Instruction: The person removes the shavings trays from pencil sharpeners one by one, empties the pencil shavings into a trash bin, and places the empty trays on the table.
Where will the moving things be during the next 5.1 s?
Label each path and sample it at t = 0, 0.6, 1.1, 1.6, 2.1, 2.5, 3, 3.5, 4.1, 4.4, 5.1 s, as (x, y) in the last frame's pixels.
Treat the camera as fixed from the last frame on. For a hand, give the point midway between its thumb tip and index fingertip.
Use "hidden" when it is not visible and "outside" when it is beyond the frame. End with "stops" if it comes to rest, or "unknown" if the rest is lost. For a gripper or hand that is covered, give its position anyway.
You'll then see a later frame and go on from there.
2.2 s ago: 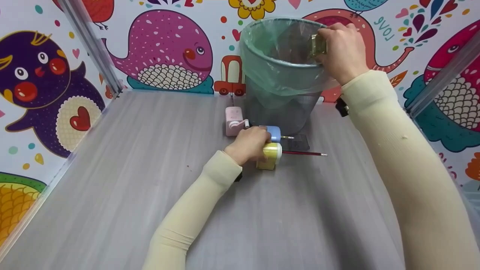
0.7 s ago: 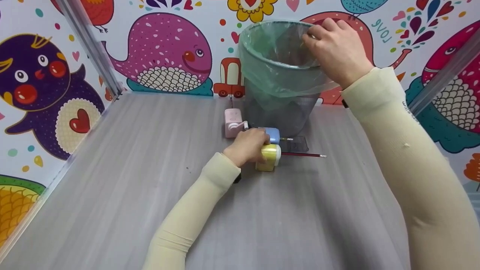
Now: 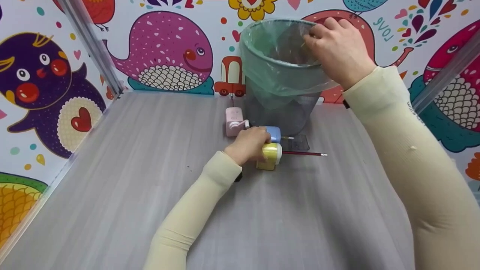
translucent yellow shavings tray: (308, 46) (307, 46) (306, 48) (310, 44) (320, 46) (326, 46) (331, 49) (333, 52) (330, 56) (325, 70) (307, 135)
right hand: (316, 49) (315, 49) (314, 51) (315, 49) (323, 47) (325, 47) (329, 53) (331, 55) (331, 59) (330, 73) (312, 143)

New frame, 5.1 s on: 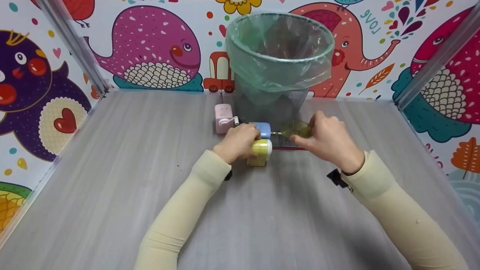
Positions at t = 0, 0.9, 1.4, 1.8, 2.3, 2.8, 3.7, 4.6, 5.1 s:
translucent yellow shavings tray: (296, 130) (291, 155) (292, 164) (291, 160) (288, 158) stops
left hand: (258, 152) (258, 153) (257, 152) (257, 153) (257, 152) (257, 153) (257, 152) (225, 116) (226, 117)
right hand: (301, 138) (295, 164) (294, 173) (293, 173) (290, 170) (289, 170) (288, 166) (287, 158) (290, 160)

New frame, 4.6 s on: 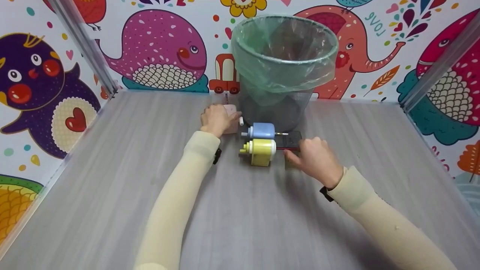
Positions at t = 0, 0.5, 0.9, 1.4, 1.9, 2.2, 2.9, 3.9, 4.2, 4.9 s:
pink sharpener with pencil: (229, 119) (229, 118) (228, 119) (229, 120) (221, 124) (215, 130) (212, 148) (243, 165) (252, 166) (265, 167)
left hand: (230, 116) (231, 118) (232, 119) (232, 120) (224, 122) (217, 128) (215, 148) (248, 165) (256, 167) (267, 171)
right hand: (291, 158) (293, 160) (293, 161) (292, 163) (288, 161) (281, 161) (273, 169) (282, 192) (283, 196) (280, 199)

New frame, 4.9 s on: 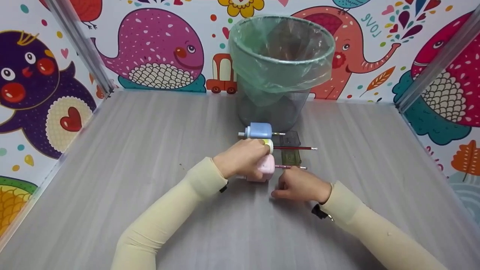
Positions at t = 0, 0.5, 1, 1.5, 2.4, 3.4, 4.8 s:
right hand: (277, 199) (278, 197) (279, 193) (271, 178) (269, 179) (266, 179) (265, 182)

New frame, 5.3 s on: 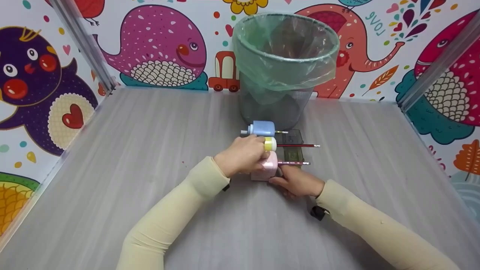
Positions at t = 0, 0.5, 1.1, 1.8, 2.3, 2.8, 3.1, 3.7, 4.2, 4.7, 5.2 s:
clear pink shavings tray: hidden hidden (278, 173) (280, 172) (282, 172) (283, 174) (284, 176) (287, 174) (289, 176) (293, 183) (298, 146)
right hand: (270, 180) (270, 177) (273, 178) (278, 179) (284, 183) (284, 181) (287, 182) (289, 179) (292, 183) (298, 185) (305, 153)

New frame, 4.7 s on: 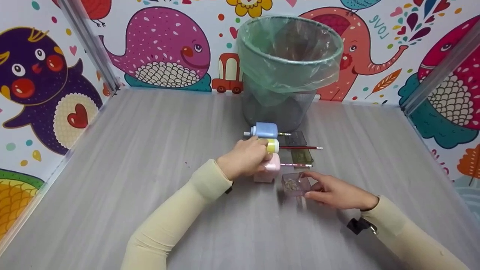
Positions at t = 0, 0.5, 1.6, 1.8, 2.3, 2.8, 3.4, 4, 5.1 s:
clear pink shavings tray: (295, 184) (301, 147) (322, 50) (323, 47) (324, 44) (316, 42) (314, 40) (311, 41) (299, 46)
right hand: (301, 187) (308, 155) (329, 58) (327, 52) (326, 44) (319, 44) (316, 37) (312, 37) (307, 43)

